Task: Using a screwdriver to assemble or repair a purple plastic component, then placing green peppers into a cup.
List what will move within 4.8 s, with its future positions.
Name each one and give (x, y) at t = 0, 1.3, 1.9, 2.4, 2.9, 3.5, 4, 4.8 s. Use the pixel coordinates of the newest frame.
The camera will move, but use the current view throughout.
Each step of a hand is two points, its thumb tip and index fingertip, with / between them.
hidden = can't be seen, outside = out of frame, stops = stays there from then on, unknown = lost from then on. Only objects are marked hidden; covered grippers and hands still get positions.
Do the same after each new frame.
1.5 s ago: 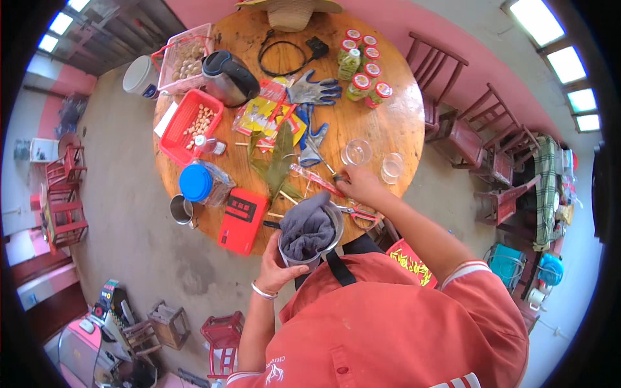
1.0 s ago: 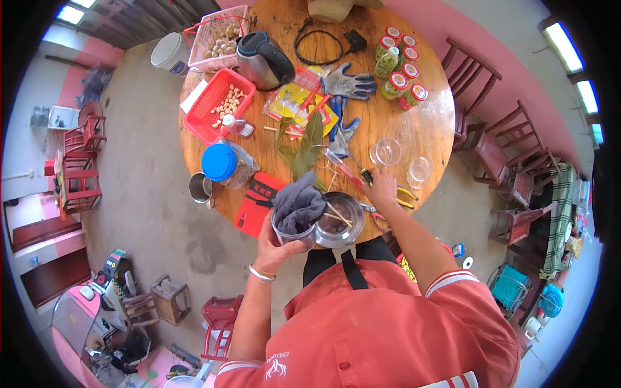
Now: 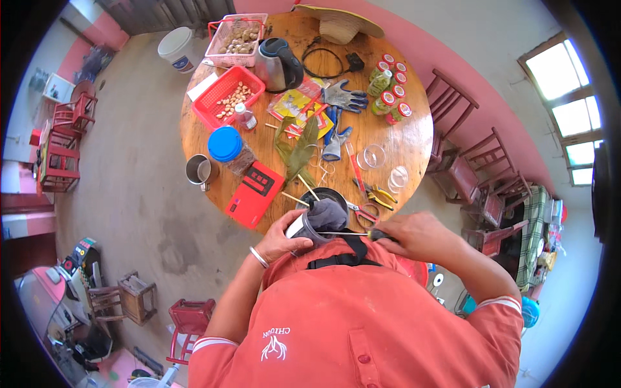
clear plastic jar: (306, 229) (320, 235) (312, 239) (319, 231) (322, 228) (305, 236) (319, 223) (293, 217)
gray and purple cloth: (325, 216) (328, 233) (322, 226) (335, 228) (330, 233) (318, 242) (332, 237) (304, 232)
black and yellow screwdriver: (374, 235) (373, 245) (375, 249) (401, 234) (374, 246) (384, 243) (386, 238) (363, 248)
left hand: (312, 244)/(307, 211) (314, 210)/(321, 218) (300, 217)/(313, 214) (316, 211)/(325, 220) (323, 201)/(327, 216) (293, 209)/(312, 216) (312, 201)/(325, 213) (284, 201)/(303, 202)
right hand: (383, 247)/(380, 232) (387, 252)/(382, 239) (387, 264)/(382, 260) (412, 246)/(408, 231) (388, 253)/(386, 242) (402, 254)/(404, 246) (401, 249)/(406, 239) (373, 271)/(374, 266)

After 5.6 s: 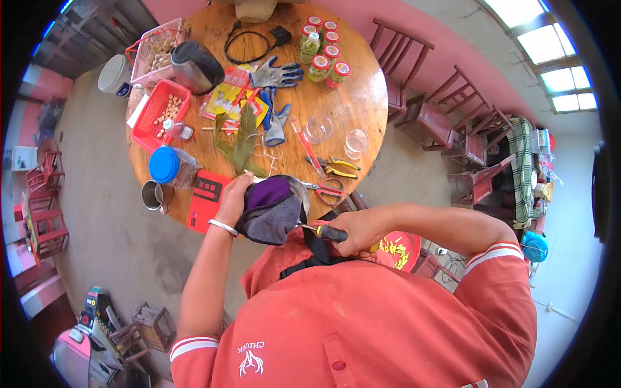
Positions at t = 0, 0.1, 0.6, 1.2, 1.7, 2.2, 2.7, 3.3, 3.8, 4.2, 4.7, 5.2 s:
clear plastic jar: (254, 194) (256, 195) (213, 192) (212, 222) (228, 205) (271, 210) (278, 219) (284, 213) (246, 234) (246, 258) (259, 235) (282, 219)
gray and purple cloth: (270, 210) (272, 213) (256, 162) (255, 129) stops
black and yellow screwdriver: (325, 232) (327, 235) (313, 195) (295, 161) (295, 167) stops
left hand: (248, 176)/(259, 181) (247, 179)/(258, 184) (192, 191)/(201, 184) (168, 213)/(195, 180) (187, 195)/(216, 172) (248, 200)/(257, 183) (276, 233)/(263, 193) (280, 222)/(264, 191) (220, 213)/(245, 214) (224, 251)/(237, 236) (271, 256)/(257, 226) (296, 231)/(278, 211)
right hand: (345, 253)/(345, 248) (344, 257)/(340, 255) (322, 213)/(320, 212) (297, 172)/(302, 166) (294, 181)/(289, 177) (280, 245)/(258, 221) (304, 218)/(287, 215) (287, 210)/(280, 207) (321, 198)/(324, 201) (339, 233)/(344, 238) (348, 158)/(360, 137) (355, 147)/(358, 129)

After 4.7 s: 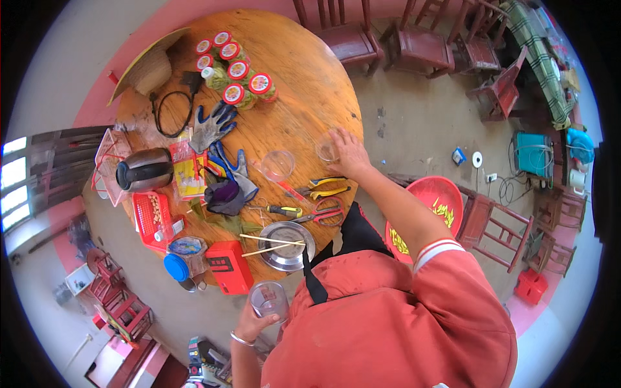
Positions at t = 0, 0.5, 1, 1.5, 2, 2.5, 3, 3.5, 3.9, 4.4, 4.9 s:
clear plastic jar: (269, 301) (278, 285) (282, 261) (342, 285) (373, 273) (391, 245) (392, 230) (410, 243) (410, 240) (407, 236) (403, 232)
clear plastic lid: (329, 149) (321, 135) (321, 137) (321, 137) hidden hidden hidden hidden hidden hidden hidden
handful of green peppers: hidden hidden hidden hidden hidden (417, 231) (414, 220) (429, 242) (410, 242) (408, 235) (403, 232)
handful of green peppers: hidden hidden hidden hidden hidden hidden hidden hidden hidden (420, 212) (426, 227)
left hand: (281, 320)/(267, 288) (291, 297)/(277, 271) (276, 276)/(282, 248) (346, 300)/(341, 271) (376, 287)/(372, 264) (394, 258)/(389, 237) (394, 241)/(391, 222) (407, 253)/(412, 233) (407, 248)/(412, 229) (407, 244)/(408, 227) (403, 238)/(403, 222)
right hand: (332, 162)/(333, 133) (335, 144)/(327, 123) (360, 232)/(366, 228) (381, 278)/(386, 273) (417, 244)/(431, 242) (396, 236)/(419, 224) (406, 226)/(415, 216) (427, 243)/(435, 238) (438, 249)/(427, 240) (405, 220)/(423, 208) (418, 227)/(425, 221)

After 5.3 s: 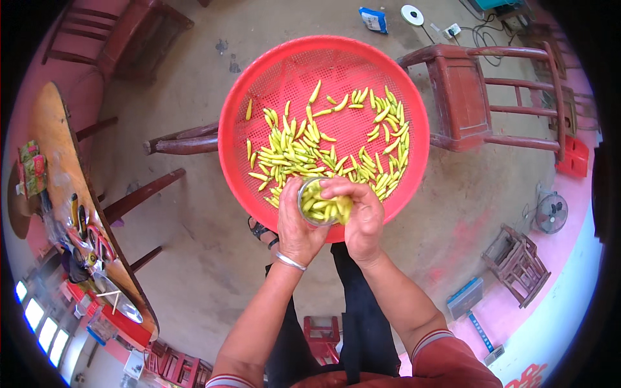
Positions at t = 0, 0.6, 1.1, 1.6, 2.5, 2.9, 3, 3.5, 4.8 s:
clear plastic jar: (318, 202) (335, 224) (346, 212) (308, 147) (198, 148) (195, 149) (195, 151) (181, 147) (403, 93)
handful of green peppers: (328, 206) (335, 223) (346, 212) (310, 142) (199, 148) (196, 150) (195, 151) (176, 146) (403, 88)
left hand: (331, 213)/(301, 180) (360, 242)/(311, 194) (372, 225)/(309, 181) (359, 208)/(298, 222) (425, 199)/(411, 214) (414, 217)/(405, 227) (412, 220)/(404, 230) (416, 223)/(410, 235) (420, 81)/(386, 114)
right hand: (351, 208)/(336, 190) (350, 241)/(348, 181) (358, 218)/(349, 163) (335, 162)/(277, 122) (218, 148)/(181, 143) (217, 148)/(179, 144) (216, 147)/(178, 145) (214, 149)/(165, 142) (377, 36)/(375, 24)

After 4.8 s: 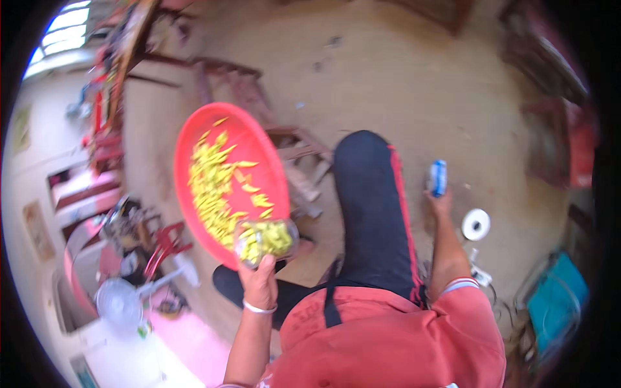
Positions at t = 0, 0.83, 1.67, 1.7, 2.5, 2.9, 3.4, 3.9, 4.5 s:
clear plastic jar: (265, 242) (240, 247) (249, 267) (248, 265) (244, 266) (255, 262) (237, 264) (240, 248) (248, 241)
blue and white salt bag: (439, 178) (494, 156) (276, 271) (276, 267) (287, 273) (300, 266) (370, 247) (415, 150) (430, 187)
handful of green peppers: (265, 242) (240, 247) (247, 266) (248, 265) (243, 264) (254, 261) (236, 263) (236, 248) (246, 242)
left hand: (269, 257)/(246, 232) (263, 262)/(230, 233) (270, 276)/(228, 257) (272, 276)/(228, 256) (266, 272)/(222, 257) (277, 271)/(234, 252) (264, 276)/(222, 251) (255, 256)/(226, 234) (252, 251)/(234, 234)
right hand: (426, 191)/(443, 183) (483, 170)/(486, 152) (267, 293)/(244, 268) (267, 291)/(245, 266) (277, 293)/(256, 272) (291, 286)/(273, 262) (339, 275)/(337, 244) (420, 174)/(419, 151) (434, 201)/(438, 186)

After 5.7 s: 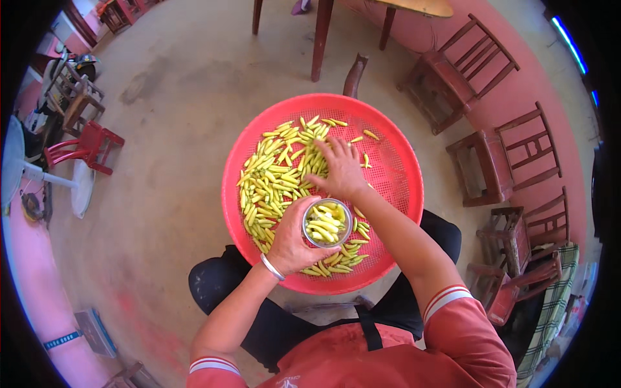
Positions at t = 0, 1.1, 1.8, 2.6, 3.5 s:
clear plastic jar: (326, 223) (343, 216) (338, 203) (336, 210) (332, 194)
handful of green peppers: (325, 155) (345, 219) (334, 205) (337, 211) (330, 194)
left hand: (337, 248)/(318, 201) (352, 238)/(332, 195) (347, 221)/(330, 182) (350, 223)/(333, 188) (346, 213)/(322, 175)
right hand: (316, 173)/(329, 140) (402, 193)/(378, 186) (347, 225)/(348, 193) (329, 181)/(326, 156) (360, 201)/(361, 183)

